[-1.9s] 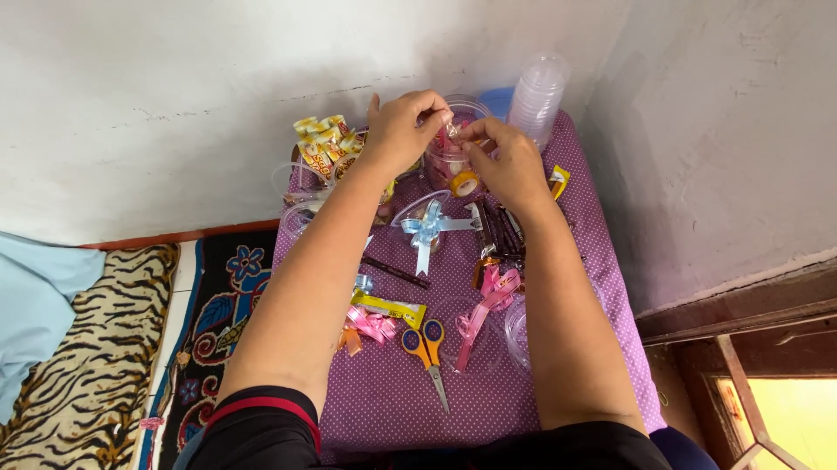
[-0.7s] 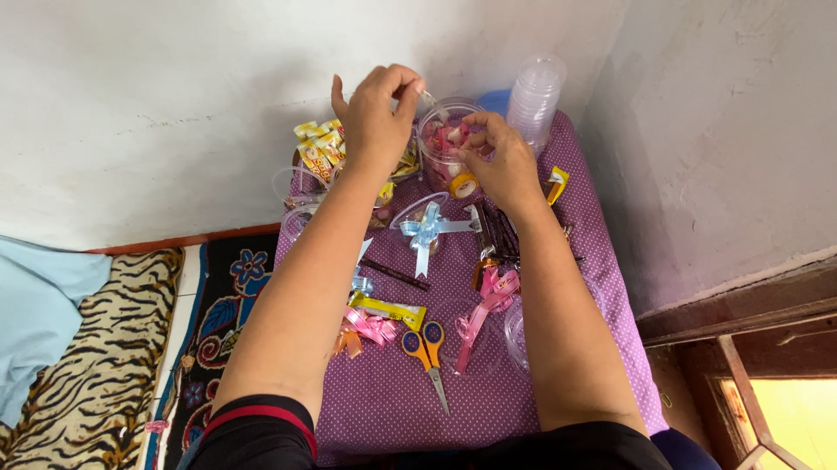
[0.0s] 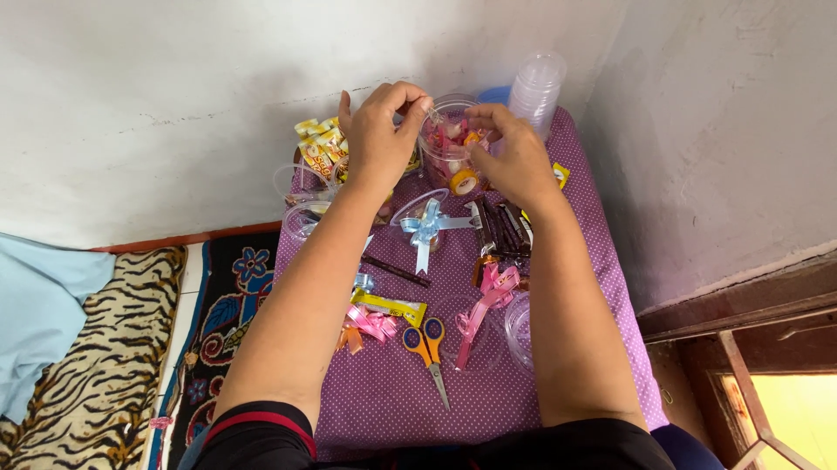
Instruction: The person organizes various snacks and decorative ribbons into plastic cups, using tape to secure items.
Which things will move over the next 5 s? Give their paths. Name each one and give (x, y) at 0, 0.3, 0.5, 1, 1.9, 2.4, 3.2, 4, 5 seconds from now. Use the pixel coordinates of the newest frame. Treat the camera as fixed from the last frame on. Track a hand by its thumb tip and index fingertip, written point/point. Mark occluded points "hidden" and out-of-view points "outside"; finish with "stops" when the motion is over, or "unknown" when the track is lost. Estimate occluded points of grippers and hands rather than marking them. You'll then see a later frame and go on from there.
strip of clear tape: (435, 116) (455, 107) (445, 124) (425, 190) (430, 179) (424, 171) (439, 232) (440, 233) hidden
left hand: (432, 104)/(427, 109) (441, 111)/(436, 115) (425, 125)/(428, 132) (420, 194)/(427, 185) (409, 211)/(371, 173) (439, 239)/(393, 184) (431, 232)/(395, 184) (430, 241)/(406, 196) (435, 239)/(395, 196)
right hand: (474, 153)/(472, 114) (479, 122)/(475, 106) (473, 128)/(464, 120) (439, 196)/(433, 182) (449, 181)/(453, 177) (434, 181)/(436, 172) (444, 239)/(444, 230) (444, 239)/(444, 233) (450, 236)/(448, 236)

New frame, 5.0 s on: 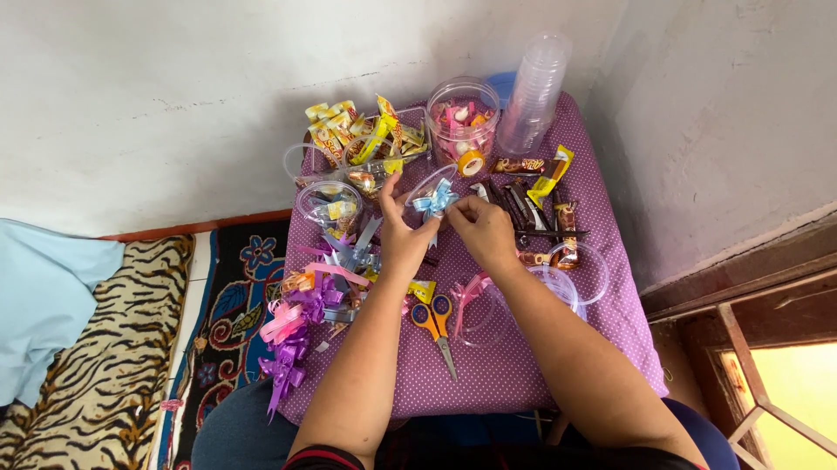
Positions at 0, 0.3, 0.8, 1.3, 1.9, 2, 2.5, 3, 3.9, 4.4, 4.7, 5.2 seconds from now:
right hand: (453, 215)/(451, 215) (454, 215)/(452, 218) (454, 213)/(458, 216) (451, 216)/(459, 167) (447, 217)/(453, 170) (447, 218)/(453, 171) (450, 215)/(457, 174) (440, 225)/(451, 175) (453, 222)/(460, 168) (455, 209)/(465, 169) (457, 204)/(456, 186) (450, 209)/(452, 206)

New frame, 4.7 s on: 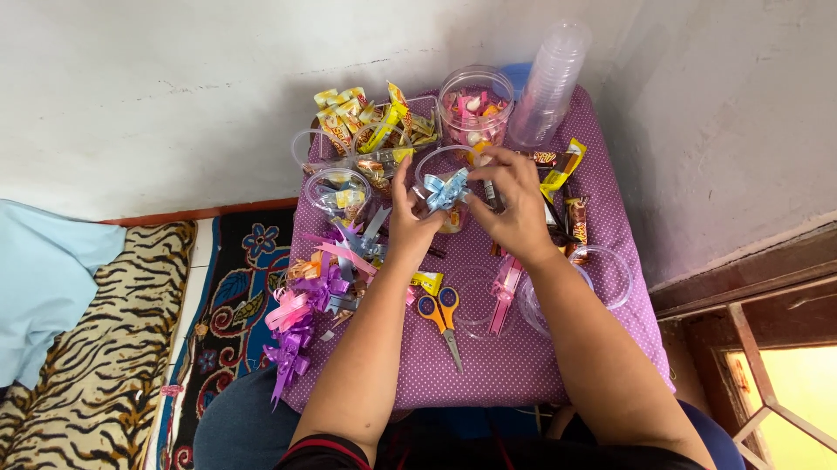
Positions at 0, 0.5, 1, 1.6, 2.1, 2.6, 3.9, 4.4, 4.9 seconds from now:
clear plastic cup with blue bow: (447, 187) (442, 186) (449, 186) (453, 193) (450, 193) (453, 195) (455, 198) (450, 206) (443, 193)
left hand: (449, 210)/(409, 157) (442, 207)/(401, 156) (445, 211)/(411, 155) (451, 213)/(426, 155) (454, 216)/(433, 163) (458, 214)/(431, 160) (456, 221)/(435, 162) (419, 185)/(412, 149) (504, 274)/(509, 213)
right hand: (468, 195)/(468, 177) (460, 201)/(463, 198) (469, 194)/(475, 191) (466, 203)/(476, 167) (464, 205)/(471, 177) (462, 206)/(466, 179) (476, 190)/(477, 167) (464, 208)/(469, 165) (464, 214)/(460, 217)

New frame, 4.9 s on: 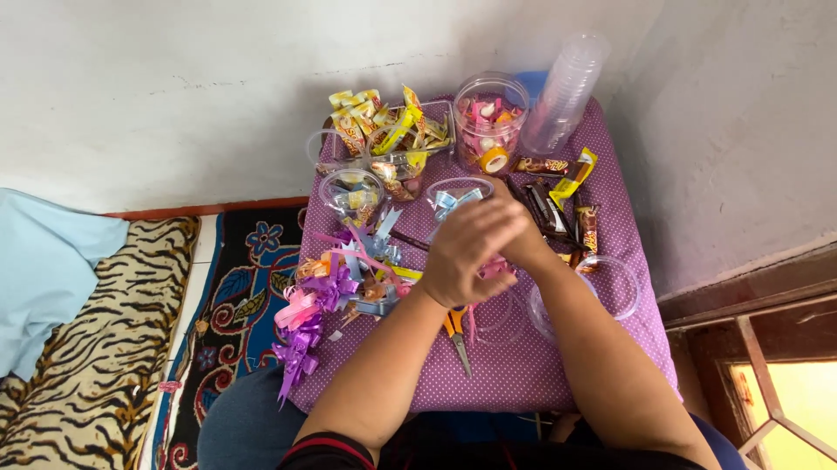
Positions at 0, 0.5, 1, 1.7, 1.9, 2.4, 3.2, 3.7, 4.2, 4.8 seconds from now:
clear plastic cup with blue bow: (458, 198) (431, 196) (419, 193) stops
empty clear plastic cup: hidden hidden hidden (588, 56) (588, 56) (588, 56) outside (497, 205) (482, 199) (481, 201)
left hand: (522, 281)/(528, 220) (535, 303)/(551, 242) (531, 295)/(546, 234) (532, 250)/(518, 255) (498, 221)/(494, 221) (483, 214)/(487, 210) (482, 209)/(485, 206) (519, 230)/(460, 157) (502, 212)/(476, 162) (502, 216)/(482, 166)
right hand: (476, 220)/(473, 222) (429, 215)/(445, 185) (433, 217)/(449, 164) (503, 228)/(501, 212) (548, 199)/(541, 180) (605, 78)/(639, 43) outside (546, 162)/(507, 172) (541, 175)/(535, 169) (548, 189)/(548, 181)

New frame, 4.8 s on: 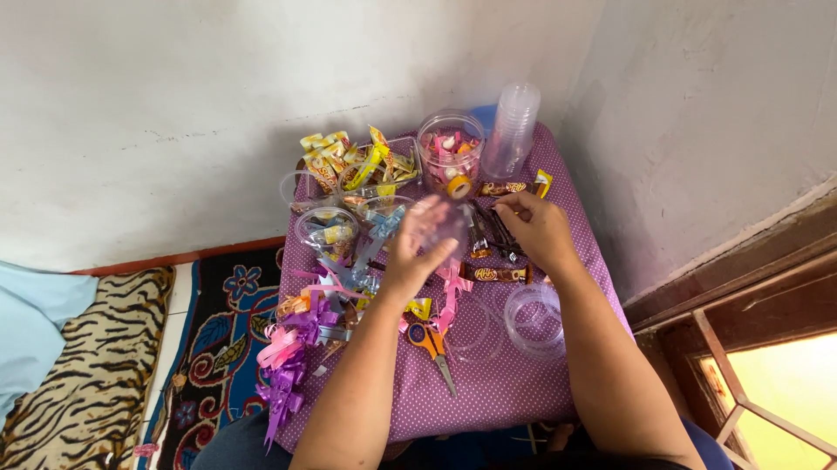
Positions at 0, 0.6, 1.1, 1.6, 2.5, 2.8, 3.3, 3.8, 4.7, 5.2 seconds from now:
empty clear plastic cup: (441, 230) (453, 233) (441, 237) (447, 230) (454, 233) (452, 229) (453, 238) (453, 247) stops
bright yellow snack bar: (366, 166) (366, 166) (360, 168) (357, 130) (502, 175) (514, 174) (485, 184) (457, 207) (445, 213) (449, 213)
left hand: (460, 241)/(438, 198) (471, 257)/(452, 211) (465, 255)/(449, 208) (467, 250)/(447, 204) (474, 250)/(446, 203) (472, 250)/(441, 200) (478, 255)/(444, 198) (446, 235)/(434, 207) (422, 230)/(421, 210) (437, 236)/(434, 215)
right hand: (501, 214)/(500, 206) (469, 194)/(463, 181) (387, 153)/(375, 145) (390, 132)/(392, 118) (542, 158)/(546, 157) (550, 151)/(553, 150) (522, 157)/(514, 144) (492, 171)/(481, 162) (484, 181)/(477, 189) (461, 203)/(464, 190)

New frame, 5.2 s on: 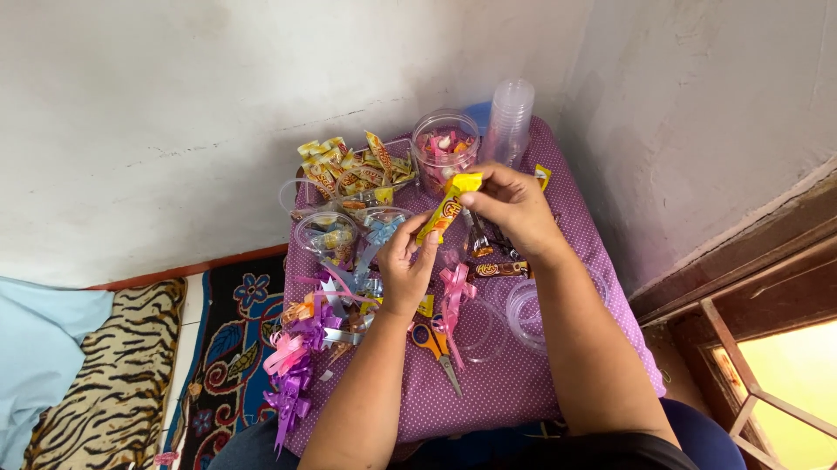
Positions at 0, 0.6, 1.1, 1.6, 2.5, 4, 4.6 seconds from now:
bright yellow snack bar: (447, 209) (449, 220) (442, 216) (429, 200) (432, 205) hidden hidden
left hand: (436, 233)/(433, 212) (448, 239)/(439, 217) (441, 235)/(434, 214) (427, 228)/(426, 211) (427, 229)/(427, 211) (456, 238)/(451, 221) (453, 235)/(450, 219)
right hand: (458, 199)/(461, 186) (455, 198)/(456, 203) (451, 193)/(471, 177) (425, 211)/(426, 179) (433, 211)/(440, 173) (384, 150)/(370, 152) (366, 167)/(364, 159)

